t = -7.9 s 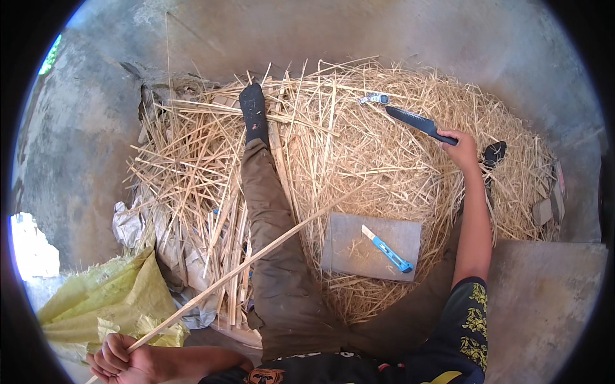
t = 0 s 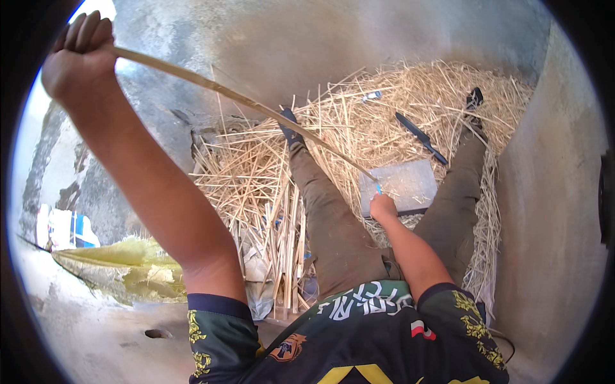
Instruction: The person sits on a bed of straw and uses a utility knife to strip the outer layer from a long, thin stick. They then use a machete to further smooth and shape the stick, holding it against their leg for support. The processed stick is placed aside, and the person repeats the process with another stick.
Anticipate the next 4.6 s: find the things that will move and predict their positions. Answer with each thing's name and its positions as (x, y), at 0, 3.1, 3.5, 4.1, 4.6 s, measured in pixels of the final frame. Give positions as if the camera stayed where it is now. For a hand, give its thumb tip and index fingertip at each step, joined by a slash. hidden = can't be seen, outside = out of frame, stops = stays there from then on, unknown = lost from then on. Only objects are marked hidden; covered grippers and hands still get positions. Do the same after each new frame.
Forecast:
long thin bamboo stick: (245, 101) hidden (256, 73) (272, 192) (281, 193)
blue utility knife: (380, 189) (368, 98) (407, 115) (341, 181) (344, 183)
right hand: (377, 194)/(379, 202) (397, 81)/(361, 116) (419, 123)/(404, 153) (341, 189)/(355, 196) (345, 191)/(358, 203)

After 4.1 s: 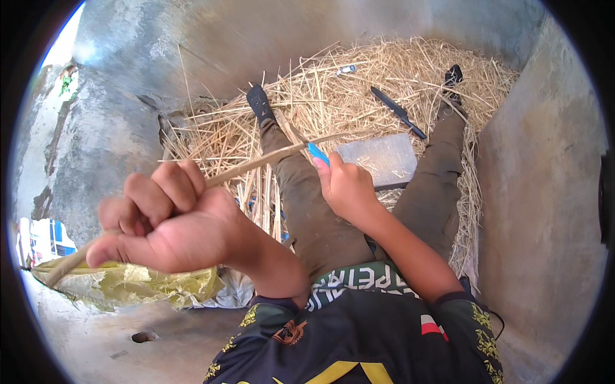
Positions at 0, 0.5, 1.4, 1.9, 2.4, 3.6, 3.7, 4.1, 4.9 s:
long thin bamboo stick: (245, 167) (255, 168) (270, 151) (243, 120) (303, 55) (267, 58) (270, 53) (263, 50) (261, 48)
blue utility knife: (318, 155) (321, 156) (389, 179) stops
black machete: (399, 112) (399, 112) (394, 107) (398, 114) (475, 68) (393, 139) (403, 113) (371, 135) (414, 75)
left hand: (85, 257)/(139, 219) (87, 264)/(146, 227) (71, 219)/(106, 236) (83, 135)/(113, 167) unknown
right hand: (318, 163)/(333, 170) (324, 165)/(337, 177) (407, 130)/(413, 128) (407, 122)/(417, 127) (430, 126)/(411, 134) (397, 150)/(404, 165) (407, 139)/(408, 159) (383, 157)/(383, 174) (417, 142)/(407, 159)

